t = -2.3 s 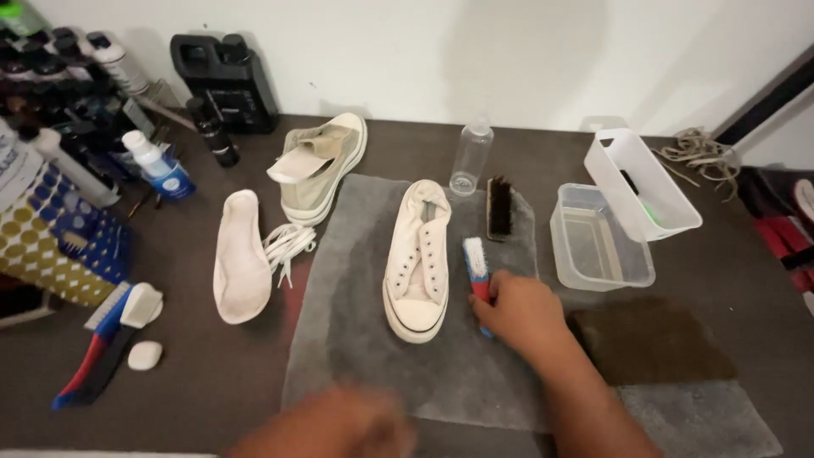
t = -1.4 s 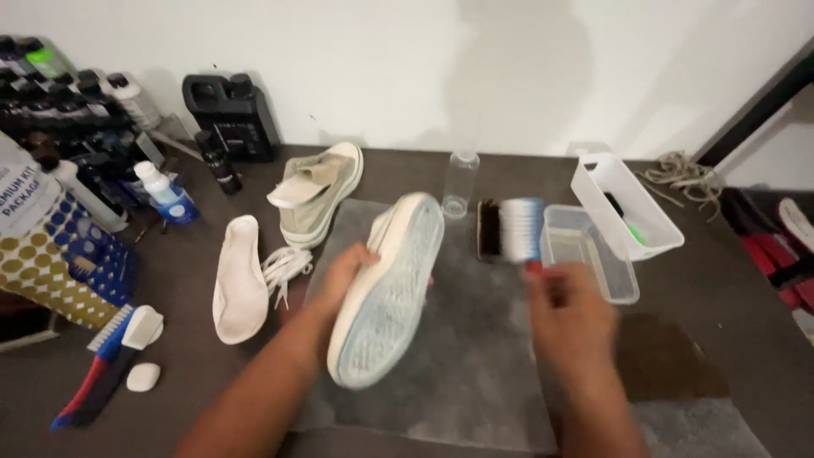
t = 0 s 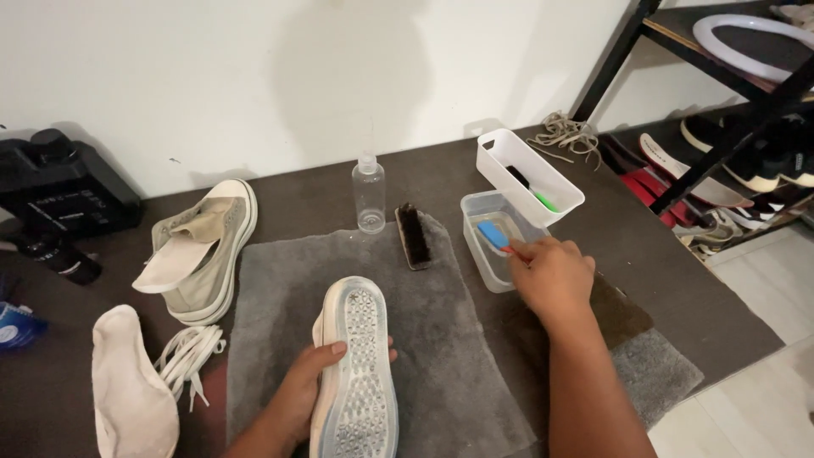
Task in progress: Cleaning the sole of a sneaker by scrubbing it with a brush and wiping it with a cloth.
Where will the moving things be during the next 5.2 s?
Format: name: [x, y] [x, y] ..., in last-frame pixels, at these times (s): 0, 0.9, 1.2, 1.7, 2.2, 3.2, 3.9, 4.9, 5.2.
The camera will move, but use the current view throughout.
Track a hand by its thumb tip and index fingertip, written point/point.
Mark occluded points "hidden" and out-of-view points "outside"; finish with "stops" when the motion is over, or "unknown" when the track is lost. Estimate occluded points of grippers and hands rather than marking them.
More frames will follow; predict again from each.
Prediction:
white canvas sneaker: [355, 375] [358, 376] [360, 375] [361, 374] [360, 375] [353, 373] [363, 380] [370, 385] [369, 385]
blue and red scrub brush: [509, 249] [506, 250] [503, 247] [499, 245] [499, 246] [524, 218] stops
left hand: [344, 349]/[382, 338] [349, 346]/[385, 342] [350, 347]/[385, 341] [351, 347]/[384, 341] [352, 347]/[385, 343] [330, 332]/[378, 335] [345, 335]/[359, 322] [361, 348]/[371, 329] [361, 347]/[373, 337]
right hand: [516, 255]/[509, 242] [509, 252]/[506, 247] [516, 253]/[500, 255] [516, 253]/[500, 252] [515, 253]/[499, 252] [539, 233]/[532, 224] stops

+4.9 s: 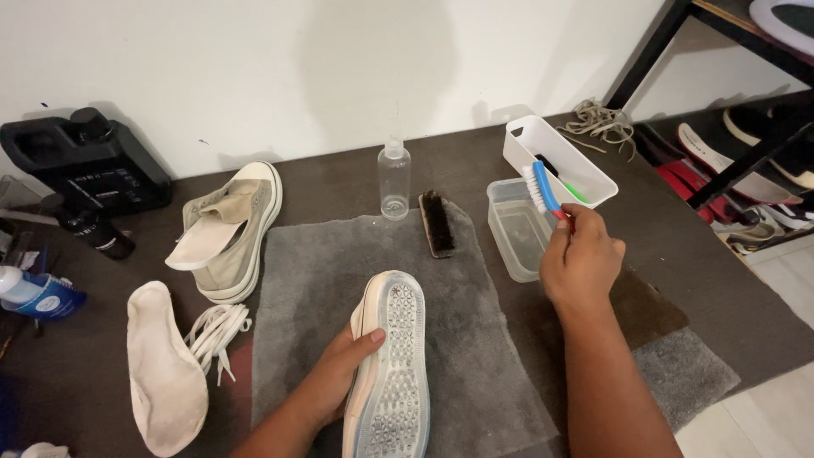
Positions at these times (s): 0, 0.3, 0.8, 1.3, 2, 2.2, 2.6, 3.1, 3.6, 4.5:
right hand: [565, 225]/[564, 211] [564, 225]/[565, 210] [564, 226]/[565, 209] [561, 227]/[562, 212] [566, 225]/[582, 201] [565, 226]/[580, 200] [562, 227]/[575, 198] [562, 226]/[573, 193] [565, 224]/[573, 191] [562, 224]/[582, 188]

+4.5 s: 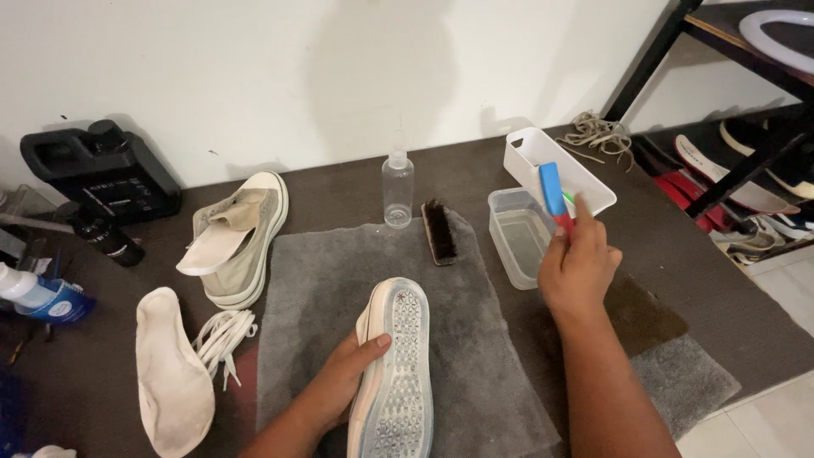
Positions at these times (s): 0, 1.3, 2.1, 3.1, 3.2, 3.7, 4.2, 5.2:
white canvas sneaker: [393, 374] [392, 374] [391, 374] [385, 379] [380, 385] [380, 403] [380, 417] [395, 410]
blue and red scrub brush: [560, 216] [554, 216] [556, 217] [566, 216] [563, 222] [434, 354] [423, 395] [446, 343]
left hand: [388, 338]/[399, 327] [387, 338]/[398, 325] [386, 337]/[397, 324] [379, 328]/[399, 329] [374, 322]/[387, 306] [408, 342]/[404, 304] [407, 365]/[412, 321] [407, 333]/[412, 319]
right hand: [562, 233]/[580, 197] [562, 233]/[563, 204] [565, 237]/[566, 203] [572, 233]/[582, 202] [573, 236]/[576, 206] [422, 332]/[457, 335] [411, 355]/[439, 361] [435, 302]/[463, 316]

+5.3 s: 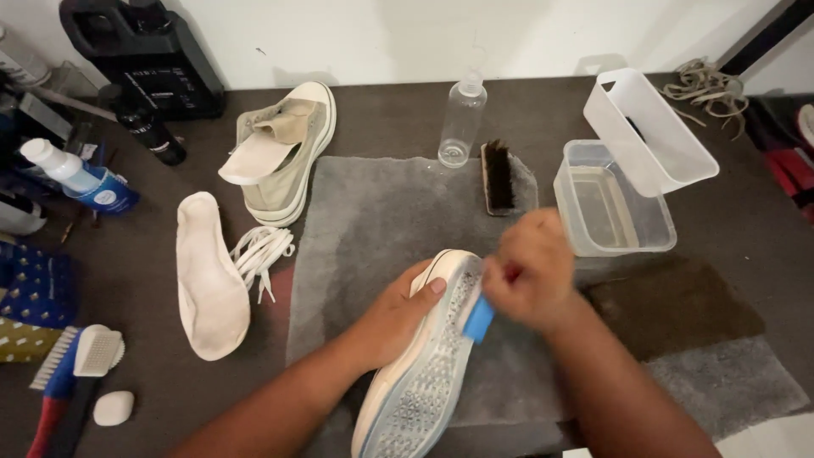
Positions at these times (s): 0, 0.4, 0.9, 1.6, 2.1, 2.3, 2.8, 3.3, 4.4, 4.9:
white canvas sneaker: [421, 356] [419, 358] [410, 358] [417, 320] [405, 317] [411, 312] [408, 317] [405, 315] [408, 321] [411, 320]
blue and red scrub brush: [486, 305] [486, 313] [460, 357] [470, 255] [448, 299] [462, 244] [461, 249] [450, 278] [456, 254] [463, 234]
left hand: [454, 284]/[455, 266] [461, 288]/[452, 267] [446, 269]/[440, 255] [426, 232]/[440, 217] [417, 226]/[419, 220] [420, 229]/[425, 224] [415, 229]/[431, 227] [413, 228]/[427, 224] [425, 230]/[433, 229] [426, 237]/[438, 232]
right hand: [479, 259]/[509, 278] [477, 267]/[505, 282] [440, 315]/[469, 326] [453, 208]/[481, 225] [419, 260]/[454, 265] [443, 200]/[474, 216] [448, 204]/[476, 220] [433, 234]/[462, 247] [448, 209]/[472, 228] [463, 183]/[487, 205]

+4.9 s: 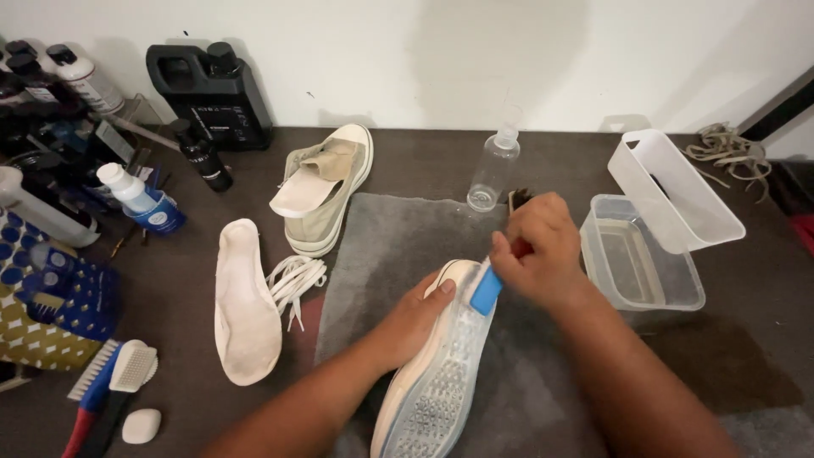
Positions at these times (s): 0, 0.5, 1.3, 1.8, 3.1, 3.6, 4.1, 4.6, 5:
blue and red scrub brush: [492, 280] [485, 289] [482, 293] [487, 286] [483, 292] [472, 308] [466, 321] [464, 342] [468, 340]
left hand: [457, 280]/[465, 275] [455, 273]/[458, 269] [462, 283]/[465, 275] [462, 288]/[465, 276] [452, 289]/[466, 275] [449, 285]/[470, 279] [445, 283]/[468, 281] [441, 283]/[463, 283] [436, 284]/[458, 278]
right hand: [495, 231]/[516, 254] [481, 244]/[504, 263] [478, 245]/[500, 269] [485, 235]/[507, 261] [487, 243]/[496, 254] [475, 255]/[484, 269] [465, 274]/[480, 283] [459, 290]/[483, 303] [465, 292]/[480, 298]

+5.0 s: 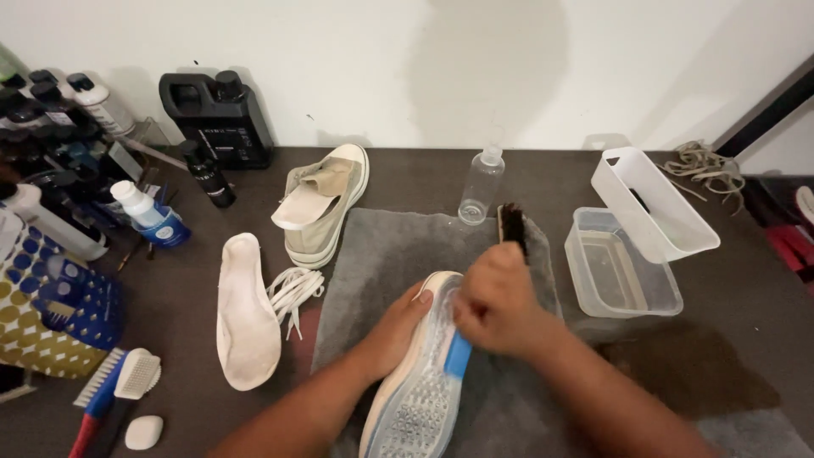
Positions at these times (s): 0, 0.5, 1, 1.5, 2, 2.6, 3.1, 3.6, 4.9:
blue and red scrub brush: [459, 343] [460, 357] [465, 351] [470, 337] [482, 307] [462, 328] [449, 350] [442, 364] [444, 345]
left hand: [429, 292]/[452, 287] [440, 291]/[453, 279] [444, 294]/[457, 280] [439, 291]/[453, 281] [453, 298]/[464, 289] [449, 293]/[458, 282] stops
right hand: [455, 297]/[470, 303] [445, 310]/[474, 322] [449, 309]/[476, 320] [457, 290]/[483, 304] [479, 259]/[504, 280] [456, 280]/[480, 299] [444, 299]/[469, 320] [432, 313]/[457, 332] [440, 293]/[471, 316]

